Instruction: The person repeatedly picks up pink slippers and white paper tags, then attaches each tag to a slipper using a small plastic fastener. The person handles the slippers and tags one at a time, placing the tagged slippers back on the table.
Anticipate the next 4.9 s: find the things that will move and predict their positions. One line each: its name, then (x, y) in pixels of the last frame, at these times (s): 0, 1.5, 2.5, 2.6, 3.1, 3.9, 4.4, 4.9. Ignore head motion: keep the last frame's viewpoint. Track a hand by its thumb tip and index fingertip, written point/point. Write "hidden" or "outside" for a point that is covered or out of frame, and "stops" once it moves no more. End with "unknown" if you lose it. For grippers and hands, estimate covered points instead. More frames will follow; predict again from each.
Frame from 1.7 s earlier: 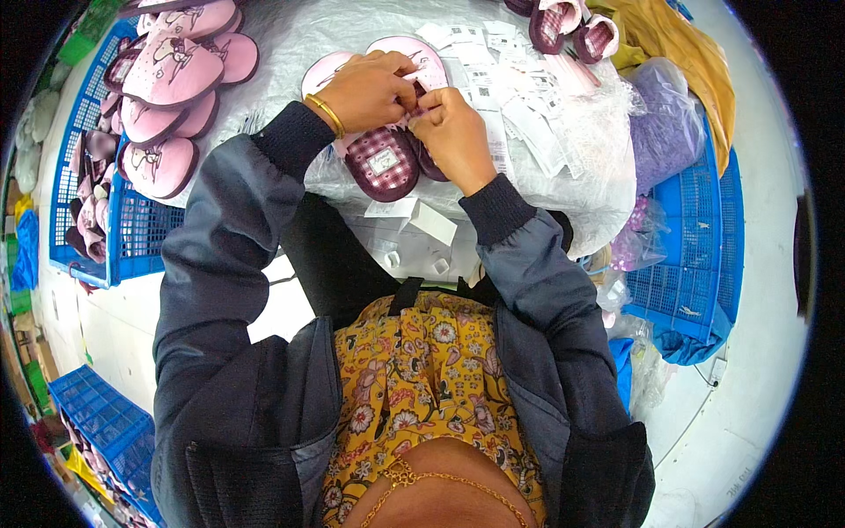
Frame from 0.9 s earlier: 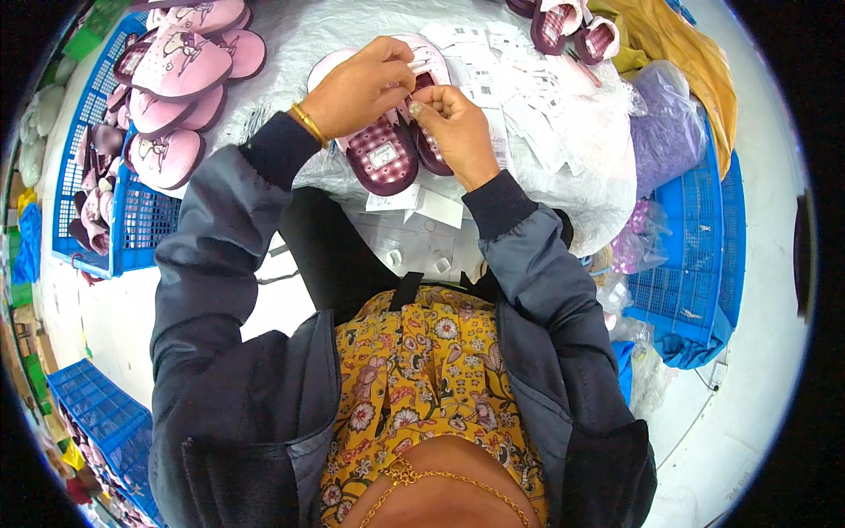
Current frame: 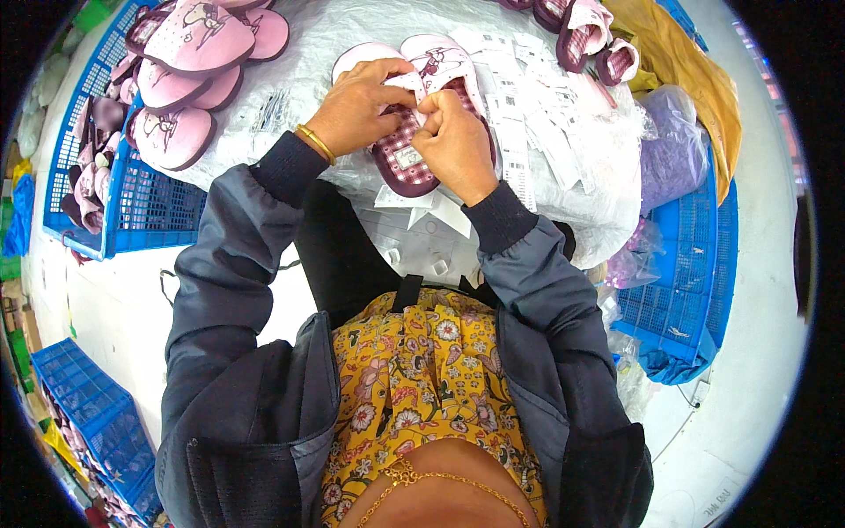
bunch of paper tags on a fastener: (420, 205) (416, 205) (402, 203) (432, 208) (467, 189) (468, 196) (453, 191) (451, 190)
left hand: (395, 116)/(409, 102) (402, 108)/(410, 100) (395, 85)/(396, 80) (395, 89)/(396, 84) (414, 76)/(415, 76) (432, 95)/(433, 98) (438, 118)/(436, 117) (439, 121)/(438, 119)
right hand: (421, 132)/(426, 114) (417, 122)/(424, 112) (432, 214)/(440, 195) (442, 211)/(446, 196) (468, 152)/(461, 124) (467, 156)/(471, 147) (481, 151)/(480, 131) (488, 152)/(489, 143)

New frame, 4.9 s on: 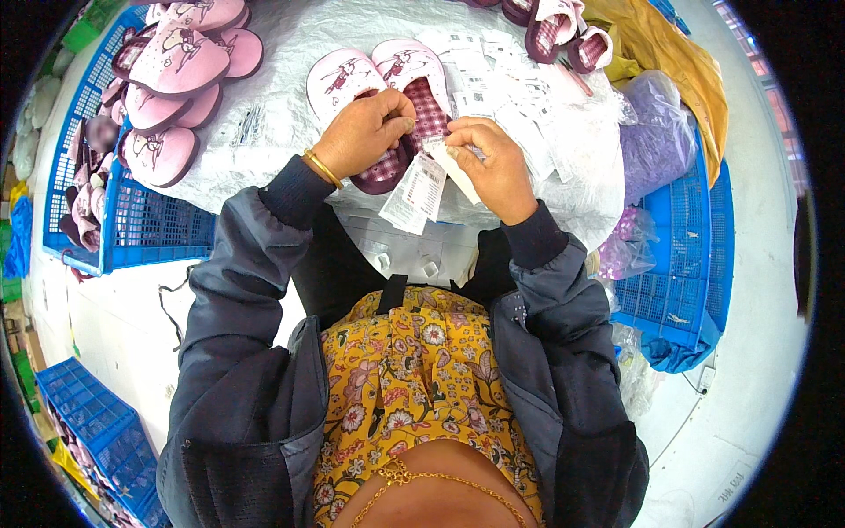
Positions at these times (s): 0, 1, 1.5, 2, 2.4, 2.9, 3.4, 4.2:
pink slipper with plaid insole: (360, 119) (360, 119) (360, 119) (360, 119) (360, 119) (360, 121) (396, 124) outside
pink slipper with plaid insole: (421, 102) (421, 102) (421, 102) (421, 102) (421, 102) (415, 97) (437, 87) outside
bunch of paper tags on a fastener: (422, 189) (425, 190) (425, 190) (422, 194) (421, 193) (427, 187) (480, 215) hidden
left hand: (407, 123)/(406, 121) (413, 132)/(414, 122) (417, 134)/(415, 125) (416, 136)/(417, 131) (408, 125)/(410, 121) (335, 104)/(323, 92) (294, 101)/(296, 95) (308, 91)/(300, 79)
right hand: (456, 149)/(456, 139) (437, 134)/(442, 114) (432, 137)/(435, 118) (429, 143)/(432, 118) (426, 140)/(432, 119) (405, 114)/(406, 79) (436, 104)/(443, 82) (439, 54)/(435, 54)

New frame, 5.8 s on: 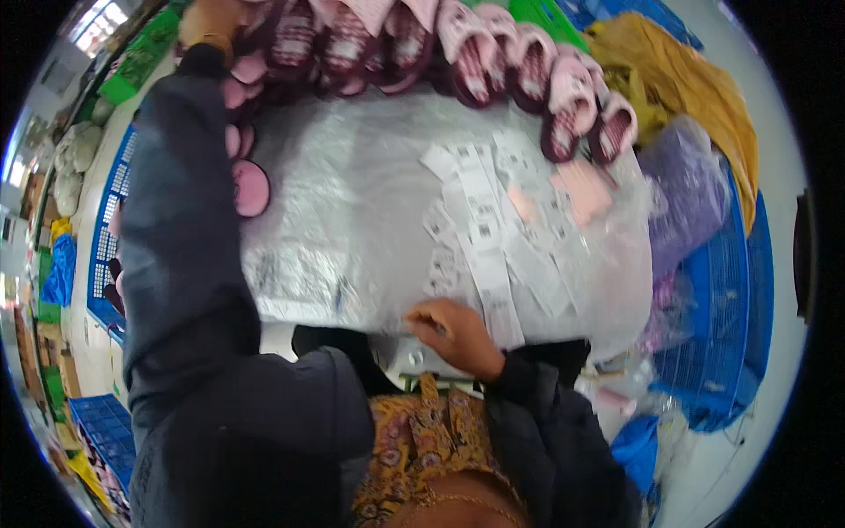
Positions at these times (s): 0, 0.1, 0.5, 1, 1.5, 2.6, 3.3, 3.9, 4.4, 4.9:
pink slipper with plaid insole: hidden hidden (299, 183) (337, 236) (334, 251) stops
pink slipper with plaid insole: hidden hidden (359, 222) (402, 256) stops
pale pink paper tag: hidden hidden hidden hidden hidden (565, 178) (537, 266) (533, 274) (612, 272) (607, 270)
left hand: outside outside (300, 196)/(295, 170) (358, 252)/(326, 214) (344, 277)/(330, 258) (348, 285)/(340, 270) (418, 295)/(428, 285) (533, 273)/(536, 267) (616, 270)/(614, 266) (607, 269)/(602, 264)
right hand: (415, 329)/(413, 316) (416, 326)/(413, 313) (422, 340)/(416, 328) (547, 264)/(554, 251) (554, 176)/(556, 163) (581, 176)/(579, 177) (544, 247)/(547, 241) (581, 343)/(595, 335) (579, 335)/(582, 332) (551, 404)/(562, 401)

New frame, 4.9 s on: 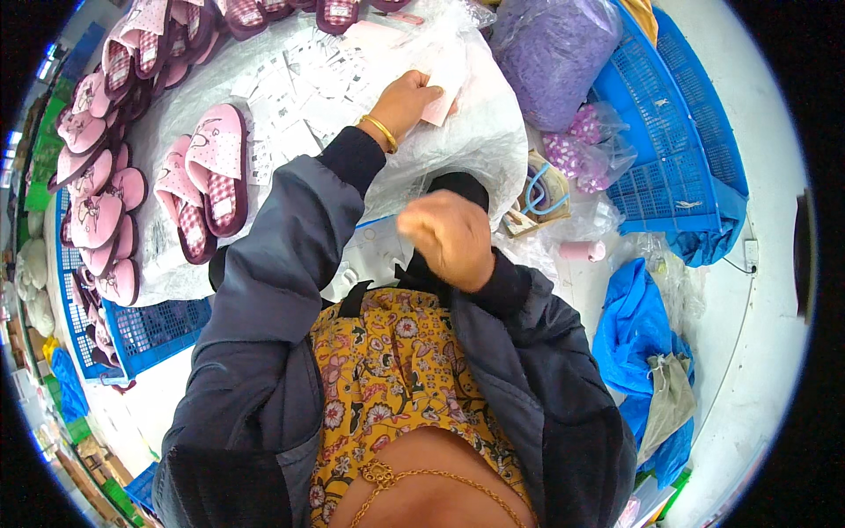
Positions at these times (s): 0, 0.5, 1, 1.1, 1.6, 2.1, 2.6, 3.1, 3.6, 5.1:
pale pink paper tag: (445, 92) (440, 90) (431, 124) (433, 125) (382, 200) (365, 252) (360, 269) (362, 251) hidden hidden
thin plastic fastener: (403, 227) (448, 194) (429, 168) (430, 168) (425, 213) (397, 235) (361, 235) (362, 230) (376, 203) (348, 218)
white barcode tag: hidden hidden hidden hidden hidden (324, 176) (324, 176) (324, 176) (325, 179) (334, 244)
left hand: (440, 90)/(439, 90) (434, 87)/(435, 88) (407, 121)/(405, 122) (408, 123)/(406, 125) (388, 169)/(403, 190) (383, 230)/(381, 226) (350, 234)/(347, 229) (344, 231)/(336, 213) (306, 200)/(310, 183) (330, 238)/(330, 227)
right hand: (401, 234)/(404, 222) (458, 187)/(451, 162) (438, 164)/(437, 156) (439, 164)/(439, 157) (428, 201)/(432, 190) (398, 243)/(397, 224) (365, 240)/(363, 224) (368, 229)/(368, 228) (377, 203)/(377, 204) (353, 223)/(353, 210)

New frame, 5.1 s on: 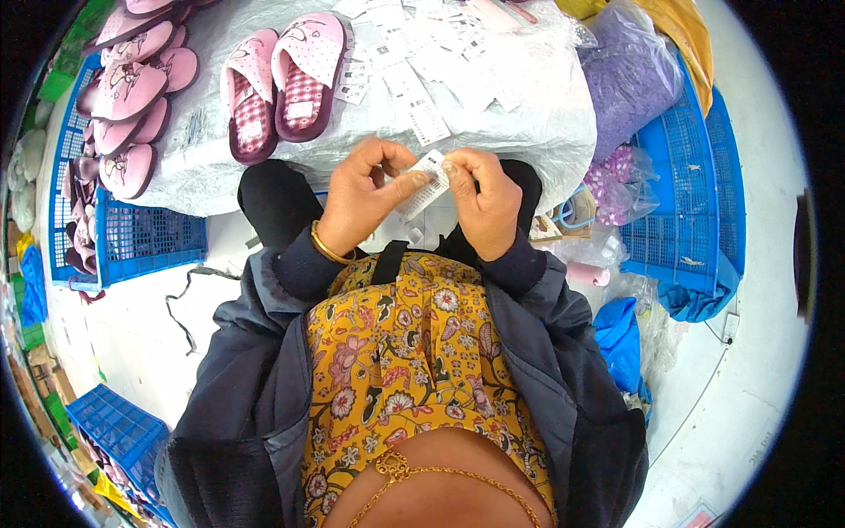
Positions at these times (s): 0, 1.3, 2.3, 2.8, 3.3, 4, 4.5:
thin plastic fastener: (445, 164) (435, 183) (432, 186) (450, 178) (459, 157) (445, 131) (447, 136)
white barcode tag: (421, 185) (427, 171) (423, 202) (449, 174) (456, 170) (446, 163) (445, 164)
white printed paper tag: hidden hidden (431, 60) (430, 65) (455, 67) (429, 89) (433, 94)
left hand: (416, 178)/(417, 167) (416, 167)/(413, 162) (426, 164)/(420, 164) (415, 50)/(400, 51) (417, 67)/(410, 68) (433, 122)/(429, 116) (432, 129)/(429, 120)
right hand: (449, 170)/(452, 158) (435, 188)/(437, 167) (433, 191)/(433, 189) (452, 185)/(455, 181) (460, 160)/(463, 157) (446, 142)/(462, 109) (447, 147)/(459, 115)

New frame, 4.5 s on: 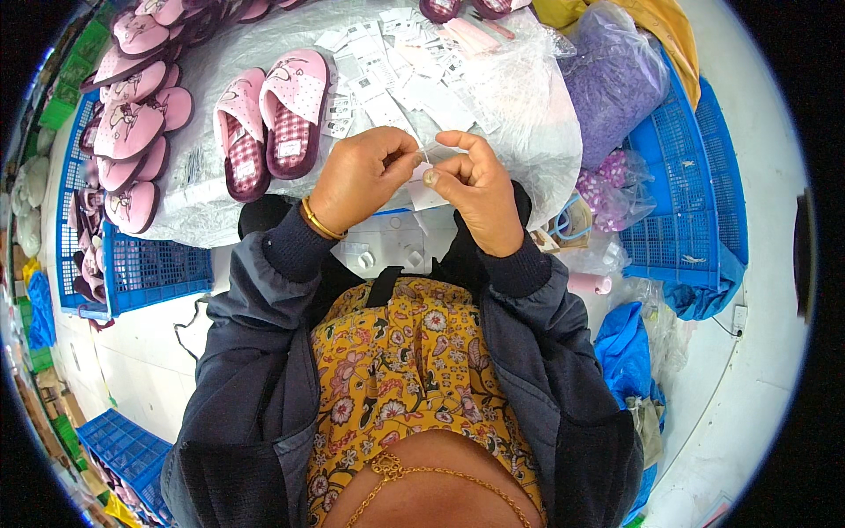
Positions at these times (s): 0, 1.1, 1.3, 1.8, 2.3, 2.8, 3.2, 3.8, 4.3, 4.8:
pale pink paper tag: (425, 193) hidden hidden (432, 204) (442, 209) (442, 208) (441, 210) (431, 212) (417, 203) (415, 214)
thin plastic fastener: (428, 165) (424, 193) (427, 186) (433, 188) (443, 185) (448, 186) (448, 188) (448, 141) (443, 148) (426, 178)
white barcode tag: (428, 193) (428, 214) (415, 211) hidden hidden hidden hidden (445, 197) (436, 199) (428, 205)
white printed paper tag: (409, 127) (408, 188) (413, 195) hidden hidden hidden hidden (444, 200) (434, 199) (425, 207)
small white QR-code tag: hidden hidden hidden hidden (421, 76) (427, 78) (425, 90) (422, 115) (429, 128) (414, 171)
left hand: (412, 159)/(409, 151) (415, 179)/(416, 183) (415, 172)/(411, 177) (417, 85)/(410, 81) (419, 75)/(405, 69) (433, 86)/(418, 70) (413, 68)/(406, 64) (414, 123)/(412, 116) (421, 137)/(417, 127) (407, 166)/(414, 169)
right hand: (428, 176)/(439, 143) (422, 199)/(428, 186) (430, 194)/(441, 171) (440, 190)/(441, 181) (447, 190)/(449, 181) (449, 191)/(451, 184) (450, 190)/(452, 183) (450, 150)/(458, 128) (442, 156)/(448, 134) (430, 181)/(431, 174)

